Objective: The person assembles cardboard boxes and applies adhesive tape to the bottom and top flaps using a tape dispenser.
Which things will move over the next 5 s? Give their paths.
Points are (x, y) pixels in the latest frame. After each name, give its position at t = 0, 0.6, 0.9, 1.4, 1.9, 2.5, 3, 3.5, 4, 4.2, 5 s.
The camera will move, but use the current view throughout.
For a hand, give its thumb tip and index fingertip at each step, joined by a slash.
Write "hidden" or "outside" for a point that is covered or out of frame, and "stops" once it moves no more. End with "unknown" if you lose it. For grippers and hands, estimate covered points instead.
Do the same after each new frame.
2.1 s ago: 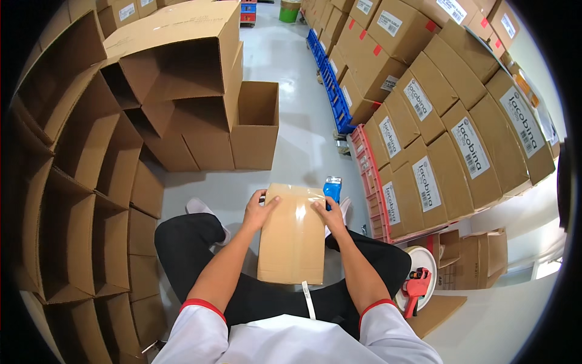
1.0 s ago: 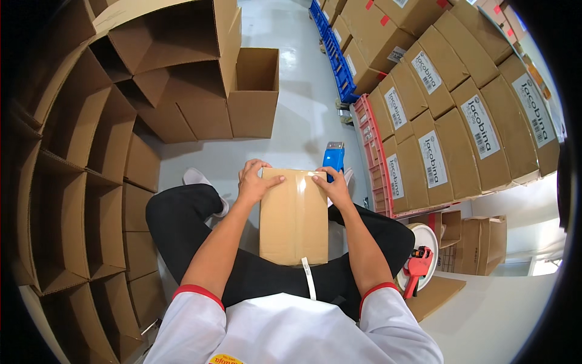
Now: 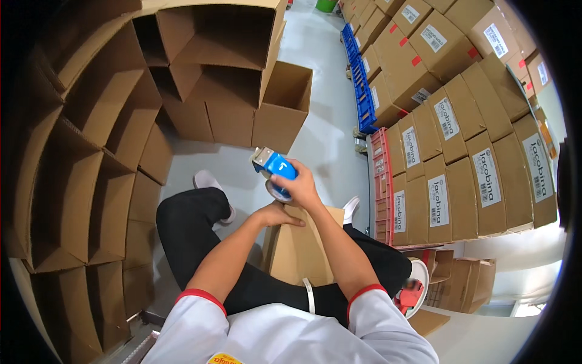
plain taped cardboard box: (302, 248) (301, 232) (330, 177) (312, 205) (372, 43) outside stops
blue tape dispenser: (276, 168) (344, 214) (376, 210) (362, 223) (367, 211) (365, 205) (364, 203) (345, 202) (418, 203) (425, 251) (418, 293)
brown tape roll: (280, 189) hidden hidden hidden (355, 222) (353, 218) (352, 215) (329, 215) (349, 208) (377, 227) (394, 245)
left hand: (303, 225)/(292, 196) (290, 188)/(288, 199) (290, 169)/(302, 169) (305, 216)/(303, 190) (371, 16)/(458, 29) (192, 138)/(209, 104) (239, 209)/(229, 192) (330, 207)/(328, 199) (355, 212)/(360, 200) (390, 224)/(387, 213) (388, 239)/(411, 225)
right hand: (276, 175)/(283, 165) (346, 212)/(347, 213) (381, 211)/(373, 207) (361, 211)/(357, 208) (378, 211)/(373, 208) (371, 202)/(370, 201) (364, 211)/(368, 202) (346, 222)/(348, 203) (420, 221)/(413, 214) (429, 265)/(433, 261) (412, 249)/(413, 237)

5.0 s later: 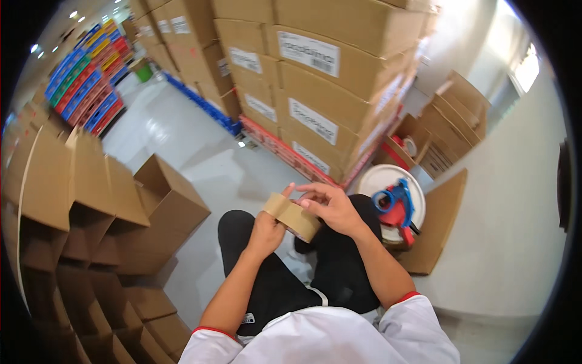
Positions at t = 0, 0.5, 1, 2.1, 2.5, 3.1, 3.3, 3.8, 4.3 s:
brown tape roll: (292, 217) (273, 219) (274, 215) (264, 208) (266, 213) (276, 192) (342, 151) (410, 125) hidden
left hand: (286, 214)/(290, 184) (279, 217)/(275, 188) (261, 206)/(262, 200) (258, 204)/(252, 195) (259, 203)/(257, 197) (249, 199)/(247, 198) (241, 197)/(236, 192) (290, 133)/(271, 110) unknown
right hand: (307, 203)/(304, 189) (266, 211)/(269, 196) (272, 203)/(272, 184) (266, 204)/(265, 195) (265, 203)/(264, 197) (276, 187)/(278, 185) (361, 137)/(359, 137) (417, 116)/(416, 115) (382, 162)/(382, 164)

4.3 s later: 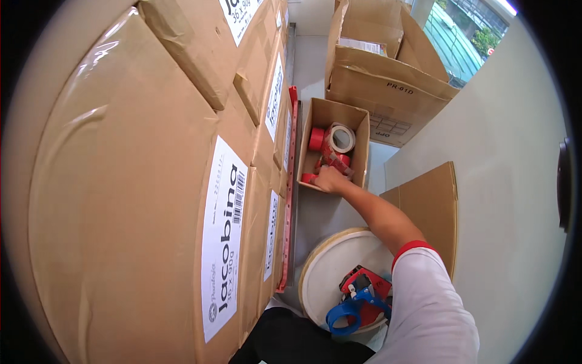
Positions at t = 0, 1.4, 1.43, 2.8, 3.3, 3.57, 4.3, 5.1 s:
red tape roll: (316, 139) (318, 177) (319, 173) outside outside outside outside outside
small open carton of tape supplies: (335, 146) (332, 187) stops
right hand: (316, 183)/(318, 180) (322, 190)/(320, 170) (322, 190)/(320, 167) outside outside outside outside outside

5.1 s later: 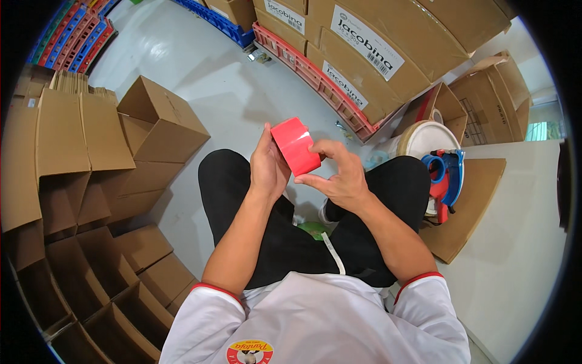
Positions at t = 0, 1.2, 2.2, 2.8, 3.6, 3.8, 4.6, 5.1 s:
red tape roll: (296, 147) (301, 152) (315, 151) (312, 152) (302, 158) stops
left hand: (264, 123)/(295, 119) (282, 129)/(307, 132) (305, 139)/(323, 146) (278, 127)/(301, 129) (280, 134)/(294, 138) stops
right hand: (297, 184)/(313, 145) (296, 184)/(317, 151) (329, 129)/(332, 126) (304, 175)/(323, 142) (297, 180)/(306, 144) (298, 178)/(306, 143) (302, 173)/(307, 146) (303, 170)/(310, 146)

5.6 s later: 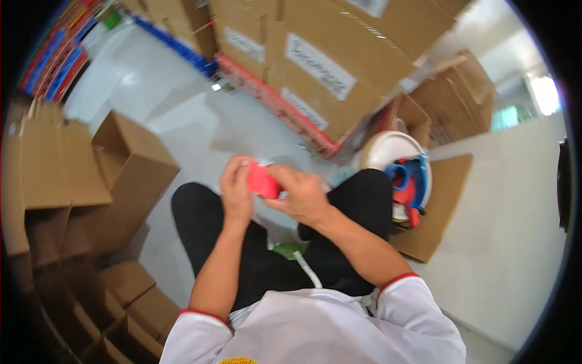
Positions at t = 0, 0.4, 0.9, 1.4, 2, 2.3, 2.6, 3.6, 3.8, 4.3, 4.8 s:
red tape roll: (263, 180) (263, 177) (252, 178) (252, 180) (254, 179) (252, 180) (254, 179) (264, 200) (265, 202) (265, 196) (263, 202)
left hand: (246, 162)/(254, 165) (243, 160)/(254, 161) (234, 161)/(245, 164) (232, 162)/(243, 164) (232, 162)/(244, 165) (233, 162)/(244, 164) (235, 162)/(246, 164) (254, 173)/(263, 179) (257, 176)/(264, 180) (258, 169)/(266, 176) (254, 171)/(262, 179)
right hand: (266, 195)/(269, 171) (264, 196)/(265, 164) (256, 195)/(259, 172) (256, 198)/(256, 172) (257, 198)/(260, 174) (257, 199)/(257, 172) (258, 200)/(263, 175) (273, 196)/(273, 190) (275, 194)/(277, 192) (276, 184)/(279, 181) (274, 192)/(271, 185)

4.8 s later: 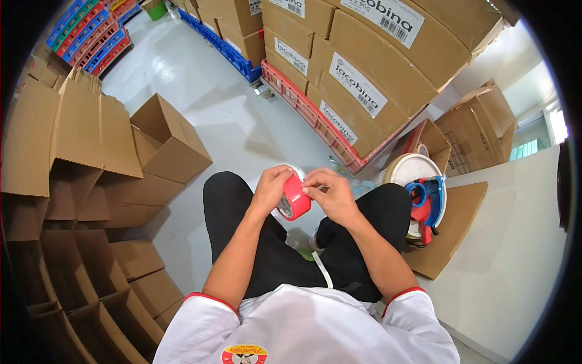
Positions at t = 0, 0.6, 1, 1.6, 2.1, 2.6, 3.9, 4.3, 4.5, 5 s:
blue tape dispenser: (426, 197) (426, 197) (426, 197) (426, 197) (421, 192) (434, 188) (325, 215) (312, 217) (312, 206) (306, 221)
red tape roll: (293, 197) (293, 194) (291, 195) (310, 197) (319, 198) (312, 194) (317, 189) (300, 195) (306, 186) (303, 192)
left hand: (289, 169)/(295, 178) (284, 166)/(290, 177) (284, 167)/(291, 178) (315, 190)/(317, 179) (319, 188)/(316, 187) (301, 169)/(300, 171) (304, 211)/(304, 208) (300, 224)/(300, 223) (295, 229)/(296, 224) (290, 257)/(295, 256)
right hand: (305, 189)/(303, 183) (308, 189)/(305, 181) (304, 187)/(307, 185) (318, 181)/(316, 185) (423, 179)/(434, 165) (445, 190)/(448, 184) (302, 238)/(326, 175) (292, 243)/(308, 179) (293, 225)/(312, 171) (297, 228)/(309, 182)

